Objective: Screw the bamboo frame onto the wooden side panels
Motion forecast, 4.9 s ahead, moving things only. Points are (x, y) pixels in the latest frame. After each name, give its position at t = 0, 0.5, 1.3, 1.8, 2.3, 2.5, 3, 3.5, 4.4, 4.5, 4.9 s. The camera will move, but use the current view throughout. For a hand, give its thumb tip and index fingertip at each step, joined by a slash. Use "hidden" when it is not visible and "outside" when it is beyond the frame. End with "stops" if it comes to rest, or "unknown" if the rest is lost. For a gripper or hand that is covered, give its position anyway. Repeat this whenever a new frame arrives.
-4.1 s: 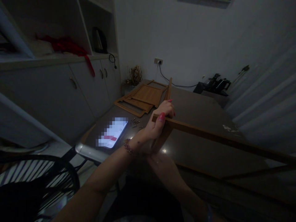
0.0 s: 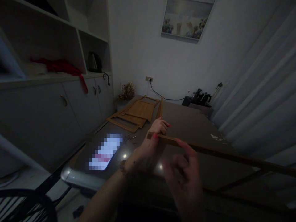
metal hex key: hidden hidden (175, 177) (179, 192) (160, 145) (160, 145) (158, 144) (159, 144) stops
right hand: (165, 161)/(174, 142) (240, 204)/(209, 194) (174, 161)/(162, 153) (177, 179)/(164, 180) (164, 157)/(157, 157) (163, 156)/(156, 156) (159, 155)/(151, 152) (155, 162)/(151, 151) (164, 160)/(153, 158) (159, 157)/(152, 157) (158, 157)/(159, 154)

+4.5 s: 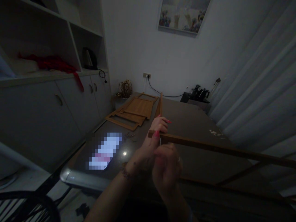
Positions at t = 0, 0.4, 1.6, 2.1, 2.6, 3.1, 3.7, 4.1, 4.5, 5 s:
small metal screw: hidden hidden hidden hidden hidden (163, 140) (159, 138) (157, 137) stops
left hand: (156, 132)/(165, 137) (157, 132)/(167, 137) (155, 132)/(166, 138) (156, 133)/(165, 138) (156, 132)/(164, 137) (155, 133)/(164, 137) (153, 133)/(164, 138) (146, 137)/(163, 138) (146, 136)/(162, 138) (150, 135)/(162, 138)
right hand: (160, 156)/(154, 155) (160, 155)/(161, 152) (161, 160)/(154, 153) (166, 160)/(155, 159) unknown

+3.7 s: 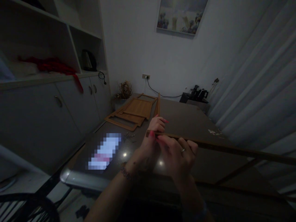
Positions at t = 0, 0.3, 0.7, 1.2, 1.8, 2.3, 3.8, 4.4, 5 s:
left hand: (151, 133)/(162, 138) (144, 137)/(161, 137) (144, 136)/(160, 138) (148, 135)/(160, 138) (147, 135)/(160, 138) (146, 135)/(162, 137) (149, 133)/(161, 137) stops
right hand: (159, 139)/(160, 139) (160, 138)/(157, 133) (158, 140)/(162, 138) (158, 138)/(161, 138) (159, 140)/(160, 137) (159, 135)/(170, 143) (168, 148)/(166, 145) (173, 160)/(169, 177) (174, 158)/(173, 161)

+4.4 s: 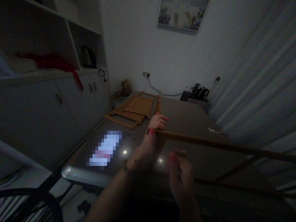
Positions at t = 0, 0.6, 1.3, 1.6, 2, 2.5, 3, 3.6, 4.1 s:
metal hex key: hidden hidden (185, 160) (161, 139) (159, 140) (160, 139) (159, 138) (159, 139) (159, 141)
right hand: (174, 158)/(170, 174) (174, 156)/(173, 158) (177, 158)/(174, 155) (163, 150)/(158, 145) (157, 151)/(150, 145) (158, 151)/(150, 151) (153, 148)/(152, 150) (155, 152)/(151, 145) (159, 156)/(160, 148)

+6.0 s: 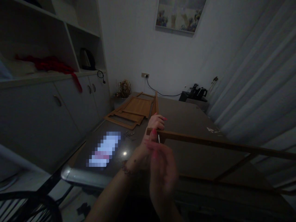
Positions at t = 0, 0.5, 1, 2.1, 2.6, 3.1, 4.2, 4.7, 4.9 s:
left hand: (153, 131)/(165, 133) (153, 130)/(162, 134) (154, 130)/(162, 135) (154, 131)/(163, 134) (151, 131)/(162, 135) (152, 131)/(162, 135) (146, 134)/(165, 134) unknown
right hand: (155, 154)/(152, 146) (160, 157)/(160, 144) (163, 154)/(152, 148) (165, 154)/(166, 158) (172, 152)/(167, 146) (167, 140)/(161, 134) (158, 136)/(159, 133) (158, 134)/(154, 130) (154, 136)/(154, 131)

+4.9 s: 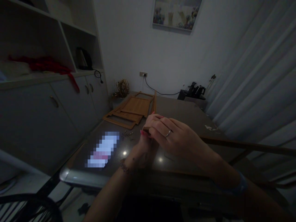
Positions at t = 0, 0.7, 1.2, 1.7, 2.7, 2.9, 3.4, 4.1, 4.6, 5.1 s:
metal hex key: hidden hidden hidden hidden hidden hidden hidden (157, 139) (157, 139) (160, 151)
right hand: (152, 135)/(151, 131) (157, 134)/(151, 128) (159, 137)/(155, 135) (154, 136)/(155, 132) (165, 157)/(167, 154) (167, 153)/(167, 154) (179, 158)/(178, 158) (159, 149)/(155, 143) (157, 147)/(154, 143) (161, 145)/(155, 140)

